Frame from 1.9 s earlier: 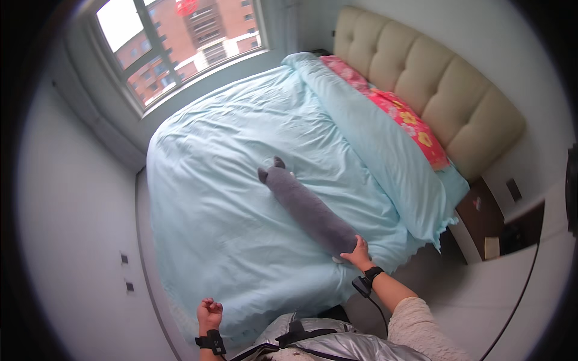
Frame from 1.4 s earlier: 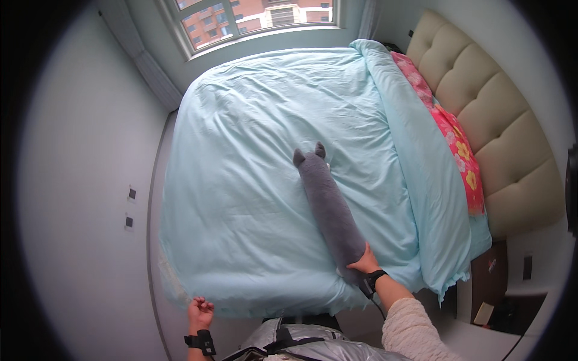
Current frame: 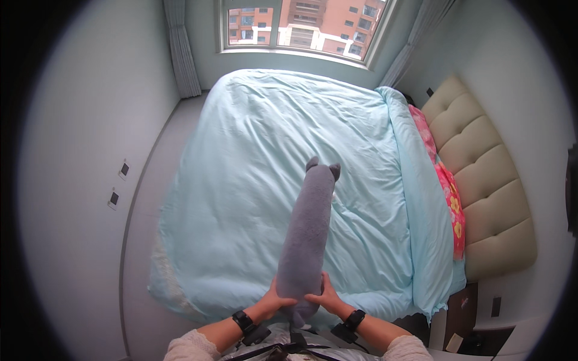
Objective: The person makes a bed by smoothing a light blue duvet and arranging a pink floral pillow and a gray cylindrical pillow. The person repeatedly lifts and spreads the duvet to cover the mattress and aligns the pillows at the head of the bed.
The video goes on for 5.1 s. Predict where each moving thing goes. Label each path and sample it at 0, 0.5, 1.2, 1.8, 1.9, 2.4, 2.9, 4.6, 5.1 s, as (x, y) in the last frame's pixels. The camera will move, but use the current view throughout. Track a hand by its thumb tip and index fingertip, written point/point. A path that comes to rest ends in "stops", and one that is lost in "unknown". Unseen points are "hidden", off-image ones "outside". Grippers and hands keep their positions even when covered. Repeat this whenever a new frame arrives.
gray cylindrical plush pillow: (308, 235) (273, 139) (265, 150) stops
light blue duvet: (289, 185) (289, 185) (289, 185) (289, 185) (289, 185) (289, 185) (289, 185) (372, 209) (375, 212)
left hand: (296, 302)/(287, 277) (242, 228)/(236, 219) (257, 269)/(261, 267) (306, 285)/(308, 286) (320, 287)/(322, 290) (343, 281)/(343, 284) (354, 276)/(355, 279) (375, 296)/(375, 290) (410, 269)/(398, 267)
right hand: (307, 297)/(317, 272) (299, 220)/(320, 203) (341, 289)/(341, 285) (390, 294)/(389, 291) (402, 299)/(401, 297) (414, 316)/(414, 314) (423, 321)/(425, 319) (417, 329)/(413, 322) (414, 325)/(411, 323)

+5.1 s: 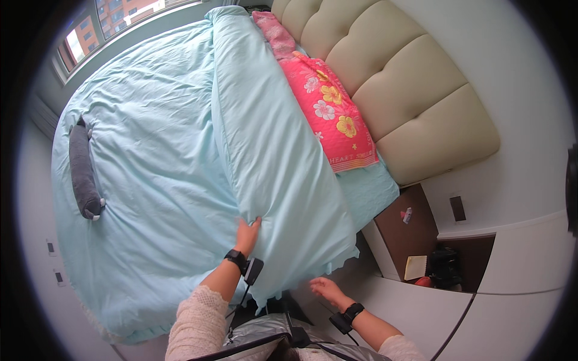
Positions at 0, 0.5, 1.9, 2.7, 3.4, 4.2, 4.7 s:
light blue duvet: (190, 162) (178, 161) (167, 143) stops
pink floral pillow: (329, 106) (329, 106) (329, 106) (331, 107) (331, 133) (319, 145) (320, 143)
left hand: (260, 219)/(247, 219) (206, 244)/(209, 249) (251, 238)/(250, 234) (270, 238)/(270, 236) (280, 223)/(280, 221) (298, 231)/(298, 229) (303, 221)/(302, 220)
right hand: (313, 287)/(311, 282) (313, 281)/(312, 278) (338, 185)/(336, 185) (342, 150)/(335, 151) (366, 170)/(368, 168) (343, 113)/(346, 115) (344, 114)/(346, 117)

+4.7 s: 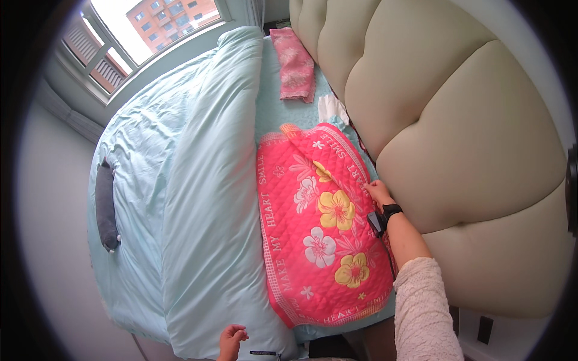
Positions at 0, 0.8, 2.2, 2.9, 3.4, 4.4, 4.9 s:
pink floral pillow: (323, 224) (325, 222) (306, 232) (307, 233) (307, 232) (313, 234) (325, 227)
left hand: (241, 332)/(243, 330) (288, 316)/(283, 301) (301, 273)/(299, 261) (306, 276)/(304, 263) (309, 277)/(306, 262) (300, 299)/(284, 284) (292, 297)/(279, 282)
right hand: (363, 185)/(368, 188) (377, 216)/(383, 214) (397, 252)/(391, 250) (401, 239)/(400, 238) (378, 200)/(379, 199) (335, 190)/(335, 191) (375, 197)/(382, 192)

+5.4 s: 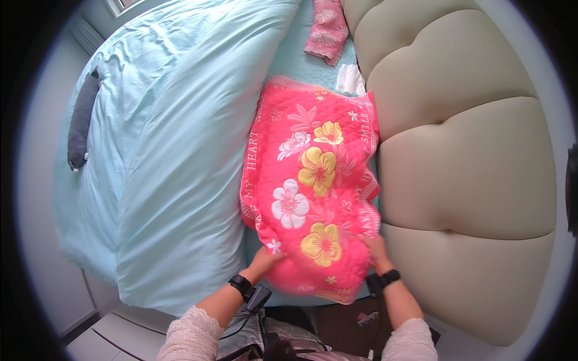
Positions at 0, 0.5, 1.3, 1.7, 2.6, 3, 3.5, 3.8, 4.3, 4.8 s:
light blue duvet: (154, 140) (154, 140) (133, 172) (124, 176) (142, 164) (145, 161) (140, 165) (148, 165) (153, 186) (151, 199)
pink floral pillow: (312, 185) (317, 183) (331, 184) stops
left hand: (286, 255)/(285, 243) (262, 262)/(258, 251) (149, 288)/(150, 291) (187, 321)/(197, 316) (219, 305)/(218, 302) (201, 276)/(195, 258) (240, 286)/(246, 277) (218, 300)/(222, 278) (190, 290)/(185, 288) (189, 303)/(192, 307)
right hand: (361, 236)/(359, 233) (370, 247)/(384, 235) (244, 277)/(252, 265) (243, 271)/(249, 257) (310, 273)/(313, 267) (261, 199)/(283, 185) (327, 219)/(328, 213) (296, 250)/(305, 228) (303, 305)/(304, 287) (313, 308)/(314, 301)

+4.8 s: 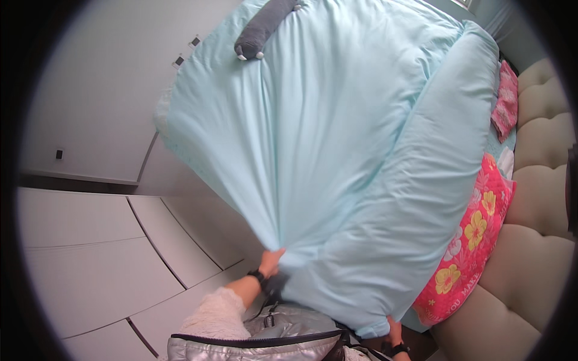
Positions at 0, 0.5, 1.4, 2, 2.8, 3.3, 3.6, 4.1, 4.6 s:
light blue duvet: (339, 144) (349, 136) (377, 156) (383, 154) (374, 152) (380, 154) (340, 110) stops
left hand: (285, 250)/(282, 254) (291, 235)/(281, 229) (323, 252)/(326, 230) (325, 250)/(326, 229) (325, 250)/(325, 230) (314, 246)/(319, 227) (302, 226)/(302, 223) (276, 225)/(274, 223) (240, 233)/(240, 231)
right hand: (387, 317)/(387, 312) (385, 315)/(391, 305) (417, 325)/(418, 329) (420, 326)/(420, 326) (416, 328)/(419, 331) (374, 311)/(385, 306) (389, 316)/(388, 318) (387, 288)/(390, 285) (399, 280)/(400, 280)

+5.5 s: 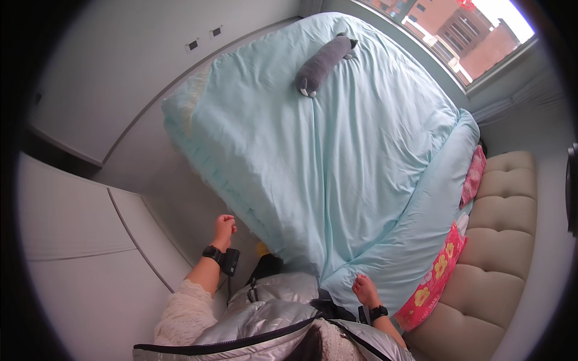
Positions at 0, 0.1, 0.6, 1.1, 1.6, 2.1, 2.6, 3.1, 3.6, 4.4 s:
light blue duvet: (339, 158) (339, 158) (339, 158) (339, 158) (333, 147) (320, 147) (322, 138) (313, 138) stops
left hand: (233, 222)/(233, 219) (228, 218)/(228, 214) (220, 225)/(220, 222) (211, 229)/(213, 229) (198, 190)/(200, 191) (187, 190)/(189, 190) (185, 184)/(186, 184) (185, 149)/(187, 150) (172, 133)/(174, 134) (172, 129)/(173, 130)
right hand: (360, 278)/(360, 278) (353, 278)/(353, 277) (352, 270)/(353, 269) (343, 257)/(344, 256) (320, 252)/(323, 250) (288, 224)/(291, 223) (276, 220)/(282, 220) (274, 212)/(278, 210) (253, 205)/(258, 205) (254, 207)/(258, 205)

